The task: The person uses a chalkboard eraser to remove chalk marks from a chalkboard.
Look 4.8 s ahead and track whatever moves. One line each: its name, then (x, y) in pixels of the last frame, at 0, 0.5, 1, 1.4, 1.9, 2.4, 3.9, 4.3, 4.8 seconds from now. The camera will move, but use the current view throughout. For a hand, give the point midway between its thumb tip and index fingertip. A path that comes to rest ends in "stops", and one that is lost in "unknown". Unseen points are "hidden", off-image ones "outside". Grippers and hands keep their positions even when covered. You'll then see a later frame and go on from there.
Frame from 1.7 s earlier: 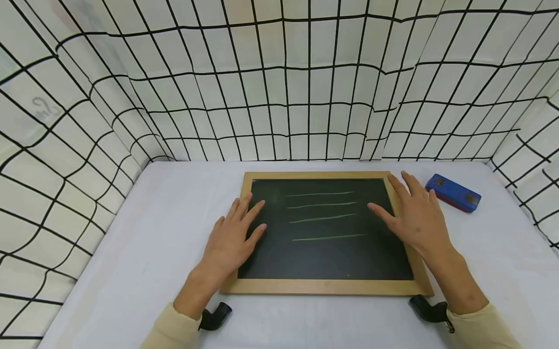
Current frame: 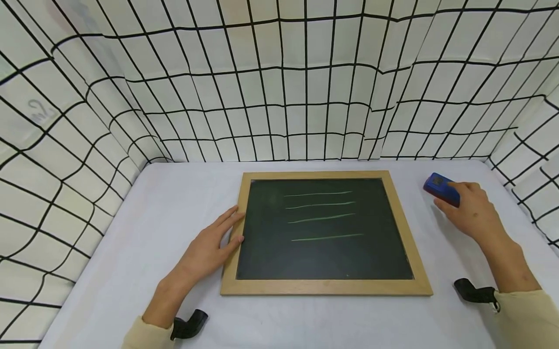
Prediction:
blue chalkboard eraser: (450, 192) (449, 192) (450, 191) (443, 192) (425, 203) (406, 213) (376, 229) (374, 229) (365, 230)
right hand: (431, 192) (434, 192) (437, 190) (430, 192) (411, 205) (391, 217) (362, 230) (359, 230) (349, 230)

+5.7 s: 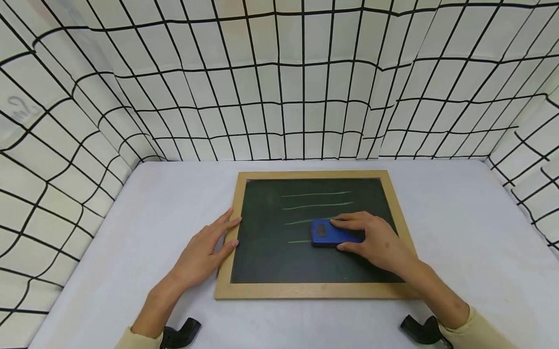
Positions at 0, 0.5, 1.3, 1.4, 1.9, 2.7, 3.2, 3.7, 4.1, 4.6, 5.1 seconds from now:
blue chalkboard eraser: (339, 233) (323, 234) (297, 240) (293, 241) (289, 243) (301, 241) (322, 238) (348, 236) (363, 236) (376, 235) (376, 235)
right hand: (325, 233) (308, 236) (282, 242) (277, 243) (274, 245) (286, 244) (307, 240) (333, 237) (348, 237) (361, 237) (360, 236)

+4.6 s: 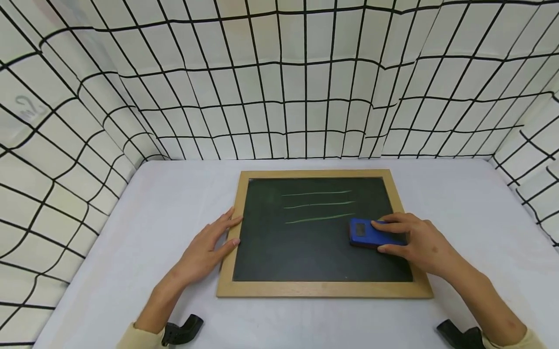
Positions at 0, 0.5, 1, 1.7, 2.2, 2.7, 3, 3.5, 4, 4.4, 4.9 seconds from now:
blue chalkboard eraser: (378, 235) (378, 234) (377, 229) (379, 216) (372, 216) (367, 215) (361, 216) (352, 217) (340, 218) (327, 220) (313, 222)
right hand: (363, 236) (362, 235) (363, 230) (364, 217) (357, 217) (352, 216) (346, 217) (336, 218) (325, 218) (313, 221) (296, 223)

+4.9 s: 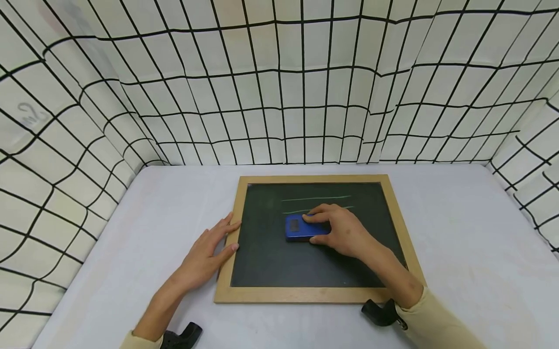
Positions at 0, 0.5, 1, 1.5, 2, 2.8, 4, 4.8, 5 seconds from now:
blue chalkboard eraser: (312, 227) (293, 230) (287, 231) (301, 229) (327, 227) (365, 224) (373, 217) (376, 210) (372, 208)
right hand: (295, 229) (276, 231) (272, 233) (287, 230) (314, 228) (351, 226) (360, 218) (361, 209) (356, 208)

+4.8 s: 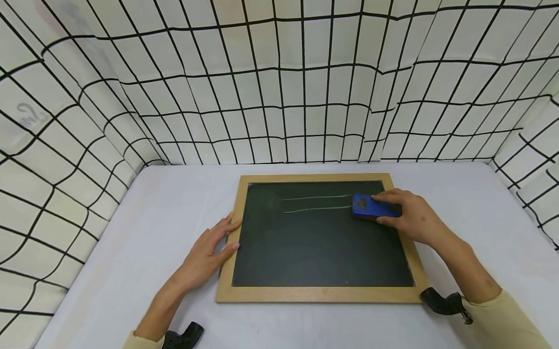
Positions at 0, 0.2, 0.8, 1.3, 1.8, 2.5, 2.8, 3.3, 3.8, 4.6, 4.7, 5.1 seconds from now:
blue chalkboard eraser: (377, 208) (373, 207) (356, 207) (347, 208) (334, 209) (308, 211) (299, 212) (287, 214) (292, 215) (332, 211) (337, 212) (354, 212)
right hand: (363, 208) (358, 206) (341, 209) (332, 209) (319, 210) (294, 212) (284, 214) (272, 216) (279, 215) (319, 213) (324, 212) (341, 212)

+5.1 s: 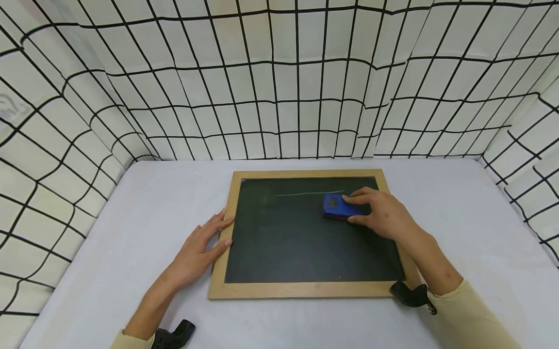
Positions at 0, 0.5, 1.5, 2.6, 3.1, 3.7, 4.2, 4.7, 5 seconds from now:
blue chalkboard eraser: (348, 207) (361, 207) (367, 189) (343, 188) (335, 189) (319, 192) (297, 194) (269, 197) (265, 197)
right hand: (334, 208) (347, 208) (354, 189) (329, 188) (321, 189) (306, 191) (282, 195) (253, 197) (250, 197)

